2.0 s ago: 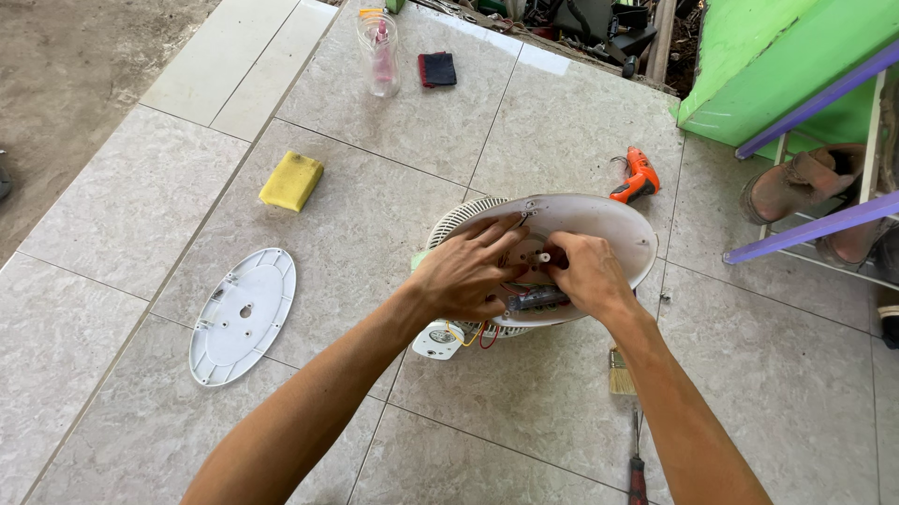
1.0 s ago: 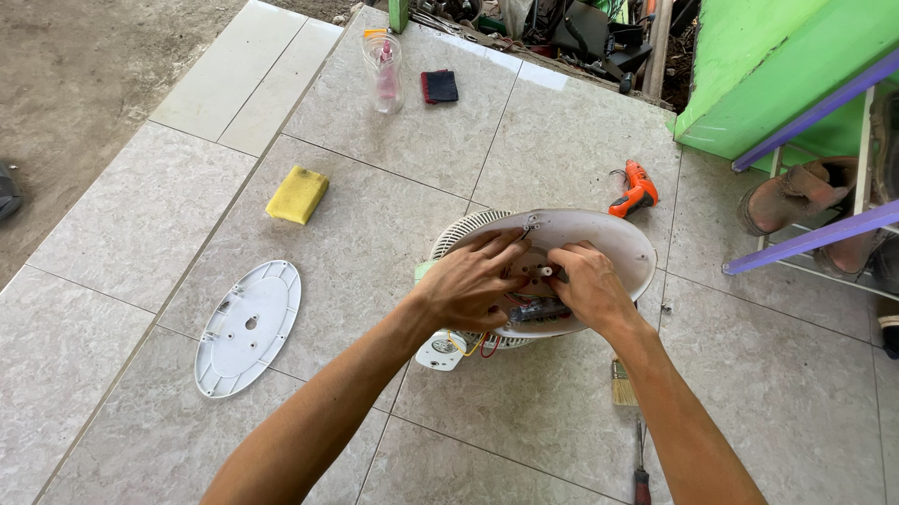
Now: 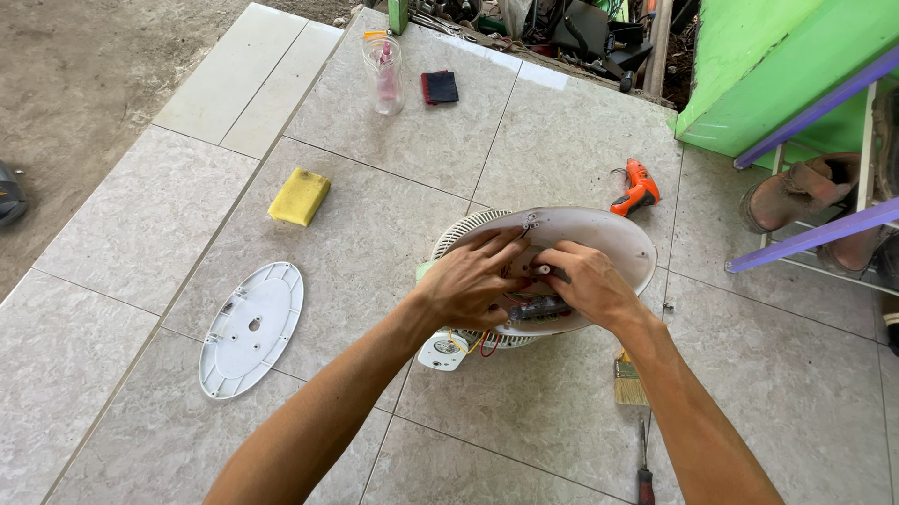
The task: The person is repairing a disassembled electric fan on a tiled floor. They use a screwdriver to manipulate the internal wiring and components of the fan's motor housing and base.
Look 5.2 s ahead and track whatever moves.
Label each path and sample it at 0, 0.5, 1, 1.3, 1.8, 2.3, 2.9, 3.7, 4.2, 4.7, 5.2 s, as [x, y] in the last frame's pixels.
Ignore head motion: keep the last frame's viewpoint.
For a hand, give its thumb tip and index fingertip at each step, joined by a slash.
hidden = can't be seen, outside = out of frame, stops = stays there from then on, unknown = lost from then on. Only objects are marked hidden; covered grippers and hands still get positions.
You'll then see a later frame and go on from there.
right hand: [546, 277]/[538, 261] [542, 277]/[542, 262] [541, 277]/[540, 264] [543, 277]/[539, 262] [558, 266]/[556, 256] [551, 266]/[542, 254] [554, 264]/[547, 254] [549, 262]/[548, 258] [556, 259]/[549, 249] [552, 265]/[551, 255] [548, 265]/[545, 254]

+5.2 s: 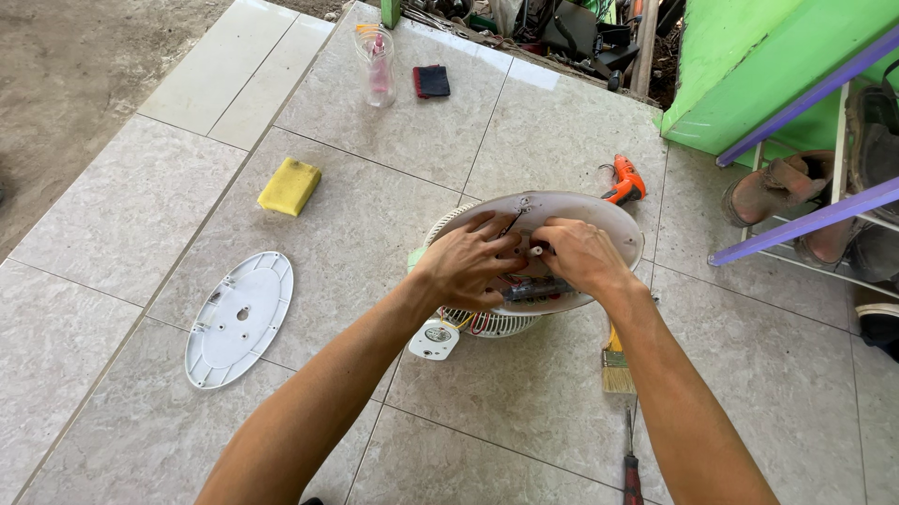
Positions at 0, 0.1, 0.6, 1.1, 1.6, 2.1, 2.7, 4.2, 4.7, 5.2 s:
screwdriver with red and black handle: [629, 457] [629, 457] [629, 457] [629, 457] [629, 457] [629, 457] [629, 457] [629, 457] [635, 468] [653, 499]
disassembled white electric fan: [530, 260] [529, 260] [524, 260] [524, 260] [525, 261] [523, 262] [530, 268] [545, 271] stops
left hand: [501, 301]/[524, 264] [500, 301]/[519, 267] [497, 302]/[518, 266] [498, 300]/[516, 266] [497, 301]/[516, 266] [496, 301]/[520, 263] [511, 307]/[531, 259] [698, 441]/[737, 437] [609, 461]/[643, 450] [652, 482]/[647, 475]
right hand: [541, 252]/[537, 241] [541, 254]/[534, 241] [540, 254]/[537, 234] [536, 255]/[537, 243] [539, 254]/[532, 241] [539, 254]/[536, 242] [567, 275]/[558, 242] [744, 486]/[767, 464] [626, 483]/[662, 482] outside

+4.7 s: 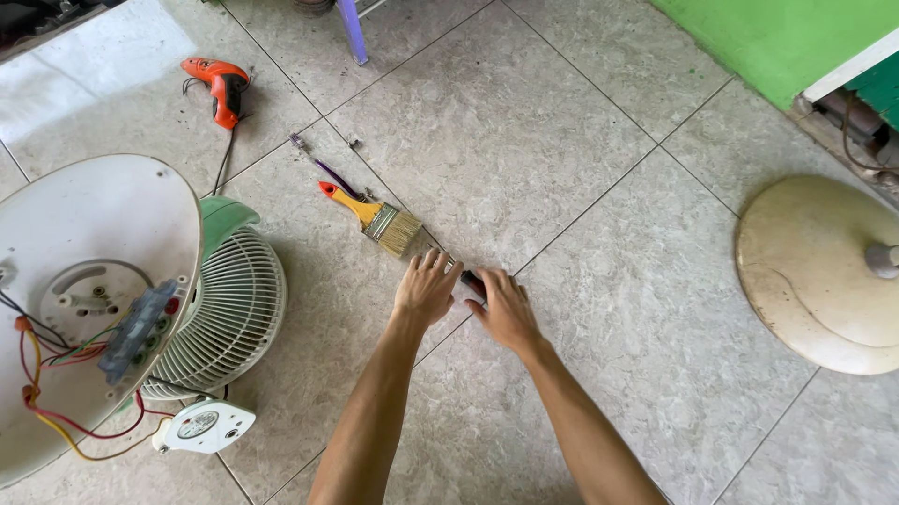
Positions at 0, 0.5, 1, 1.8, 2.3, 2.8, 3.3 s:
screwdriver with red and black handle: [469, 279] [489, 288] [477, 259] [256, 249] [178, 264] [167, 266] [159, 270]
left hand: [449, 300]/[457, 264] [465, 288]/[462, 286] [446, 270]/[438, 265] [81, 314]/[61, 280] [103, 328]/[98, 351] [104, 327]/[99, 338] [106, 327]/[107, 324]
right hand: [466, 302]/[482, 269] [500, 302]/[498, 279] [476, 276]/[471, 253] [245, 282]/[228, 255] [173, 278]/[147, 272] [162, 269]/[145, 271] [151, 273]/[151, 274]

